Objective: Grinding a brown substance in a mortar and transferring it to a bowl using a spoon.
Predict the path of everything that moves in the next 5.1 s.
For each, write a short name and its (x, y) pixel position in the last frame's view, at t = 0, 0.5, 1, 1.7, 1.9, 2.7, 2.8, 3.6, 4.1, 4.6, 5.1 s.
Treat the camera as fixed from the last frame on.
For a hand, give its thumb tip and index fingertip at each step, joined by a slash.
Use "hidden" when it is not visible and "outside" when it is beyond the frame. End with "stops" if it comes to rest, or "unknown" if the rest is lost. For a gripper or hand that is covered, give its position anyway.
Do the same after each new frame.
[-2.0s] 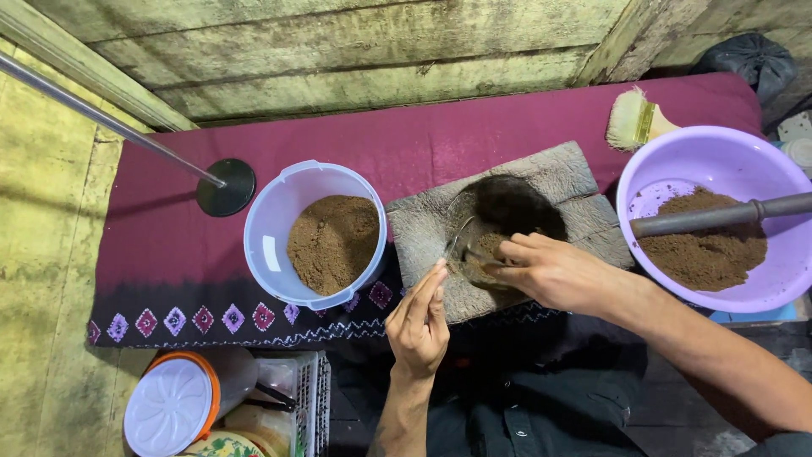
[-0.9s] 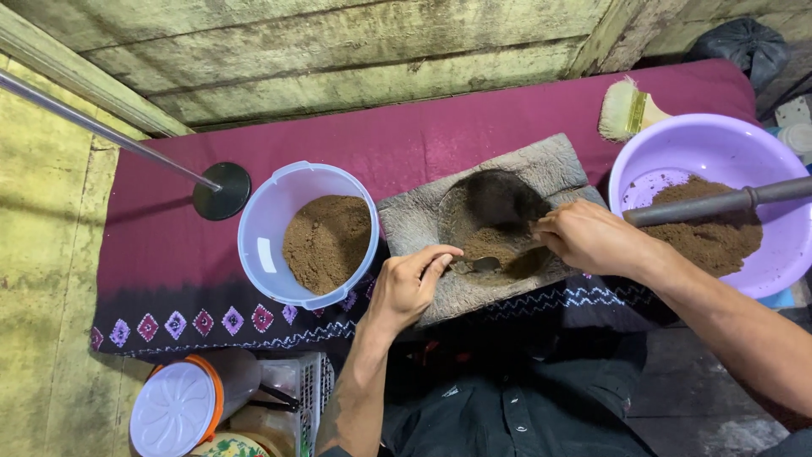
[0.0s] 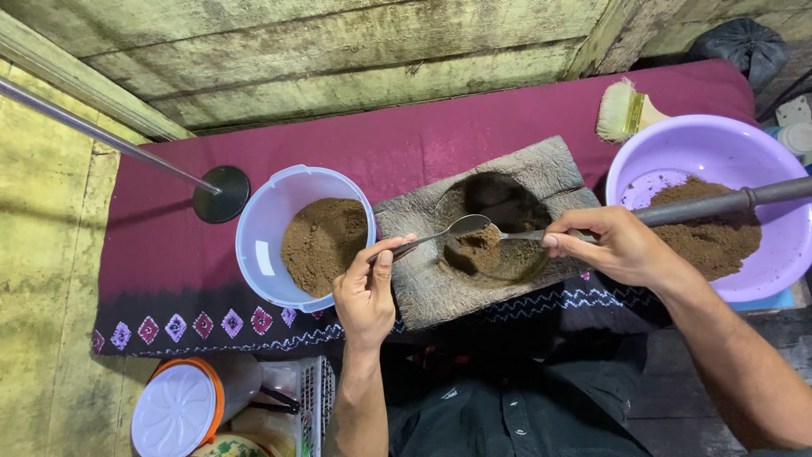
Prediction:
small metal spoon: (439, 236) (468, 226) (696, 218) (732, 252) (737, 255) (756, 241) (775, 235) (458, 262) (456, 274) stops
large metal spoon: (518, 236) (538, 240) (715, 226) (757, 265) (792, 247) (803, 236) outside (503, 230) (500, 260) (514, 231) (533, 246)
left hand: (387, 252)/(399, 240) (421, 254)/(430, 233) (632, 251)/(647, 228) (699, 279)/(716, 263) (703, 281)/(723, 265) (737, 271)/(759, 255) (755, 270)/(783, 252) (450, 265)/(459, 258) (438, 278)/(453, 276) (449, 263)/(460, 259) (435, 266)/(450, 265)
right hand: (548, 244)/(546, 251) (573, 241)/(568, 248) (780, 237)/(760, 248) (764, 301)/(761, 281) (792, 305)/(790, 282) outside/(808, 252) outside (517, 231)/(513, 234) (511, 269)/(503, 267) (531, 231)/(542, 235) (540, 226)/(535, 241)

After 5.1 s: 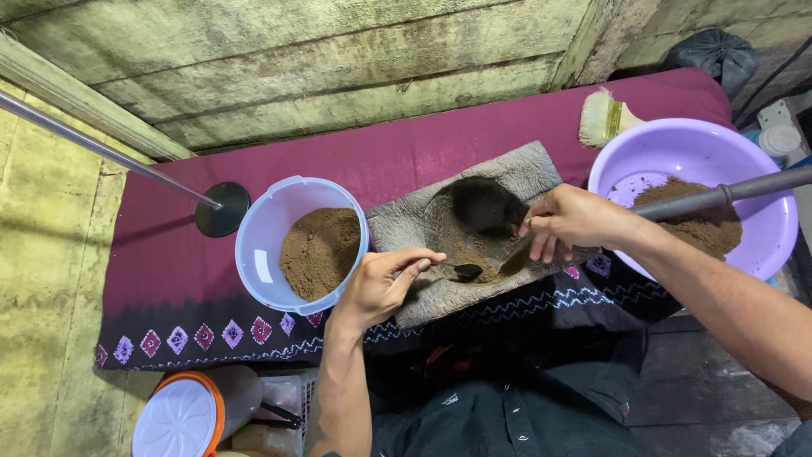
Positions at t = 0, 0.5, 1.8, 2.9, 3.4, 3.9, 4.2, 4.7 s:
small metal spoon: (449, 268) (449, 231) (580, 209) (700, 246) (686, 249) (633, 252) (476, 249) (456, 269)
large metal spoon: (521, 244) (524, 228) (610, 214) (743, 230) (725, 232) (681, 215) (531, 214) (486, 232)
left hand: (426, 263)/(441, 261) (403, 253)/(423, 241) (554, 271)/(568, 244) (672, 282)/(700, 264) (666, 283)/(690, 265) (597, 321)/(616, 299) (459, 304)/(472, 282) (450, 299)/(462, 284)
right hand: (527, 224)/(524, 239) (554, 203)/(546, 218) (659, 208)/(639, 213) (762, 279)/(763, 258) (750, 283)/(744, 257) (750, 232)/(725, 236) (560, 234)/(548, 216) (508, 248)/(501, 245)

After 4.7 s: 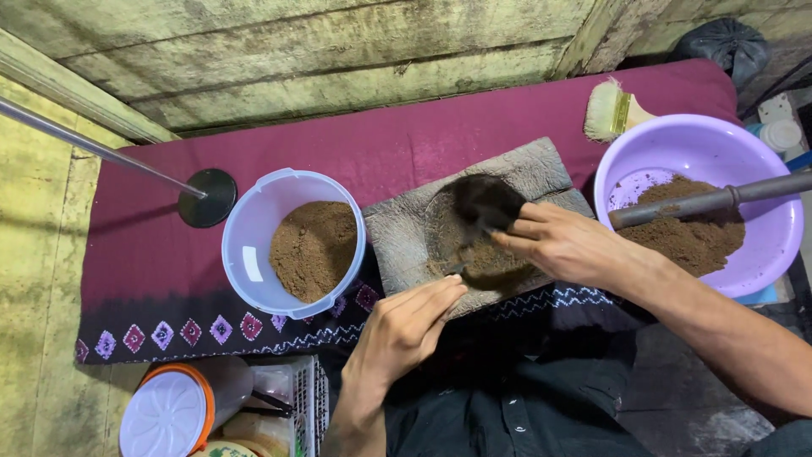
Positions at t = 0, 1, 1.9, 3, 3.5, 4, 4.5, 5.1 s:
small metal spoon: (459, 272) (457, 271) (446, 226) (729, 230) (719, 243) (588, 245) (437, 248) (440, 247)
large metal spoon: (488, 230) (517, 249) (518, 233) (757, 236) (781, 235) (709, 184) (490, 271) (490, 222)
left hand: (453, 304)/(466, 288) (441, 272)/(457, 267) (412, 264)/(426, 250) (686, 268)/(723, 252) (686, 276)/(714, 258) (553, 326)/(571, 298) (419, 299)/(427, 279) (421, 294)/(432, 273)
right hand: (512, 247)/(503, 243) (530, 237)/(536, 242) (559, 244)/(545, 250) (757, 287)/(765, 270) (782, 291)/(785, 272) (773, 235)/(764, 220) (515, 297)/(491, 276) (514, 249)/(490, 229)

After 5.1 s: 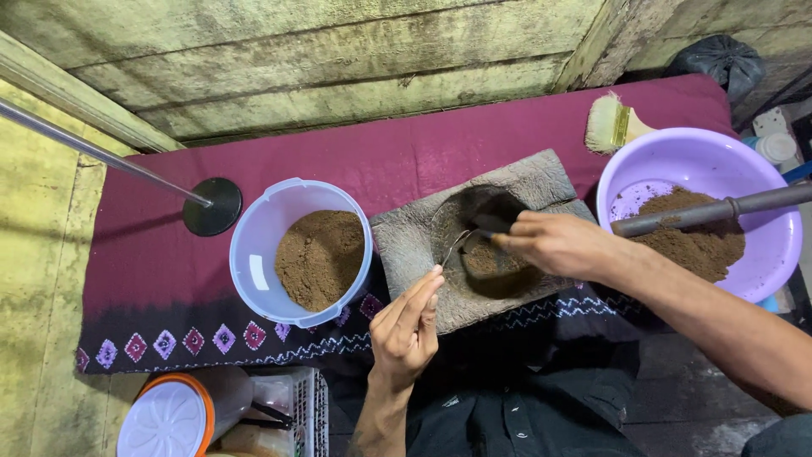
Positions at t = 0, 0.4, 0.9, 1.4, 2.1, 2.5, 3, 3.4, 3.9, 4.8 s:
small metal spoon: (449, 251) (468, 256) (461, 261) (453, 260) (451, 264) (453, 264) (469, 207) (671, 237) (743, 255) (528, 257)
large metal spoon: (495, 228) (503, 224) (500, 223) (514, 257) (510, 241) (520, 264) (539, 230) (668, 238) (746, 257) (597, 201)
left hand: (431, 299)/(442, 278) (458, 274)/(469, 264) (446, 257)/(459, 252) (438, 245)/(451, 245) (435, 246)/(451, 246) (436, 245)/(450, 245) (410, 236)/(423, 219) (609, 280)/(632, 257) (699, 277)/(717, 261) (487, 323)/(492, 299)
right hand: (519, 255)/(495, 235) (530, 236)/(525, 232) (533, 232)/(523, 235) (526, 251)/(529, 256) (540, 245)/(535, 250) (540, 248)/(546, 263) (584, 207)/(568, 218) (741, 240)/(716, 242) (755, 296)/(764, 272) (648, 245)/(642, 220)

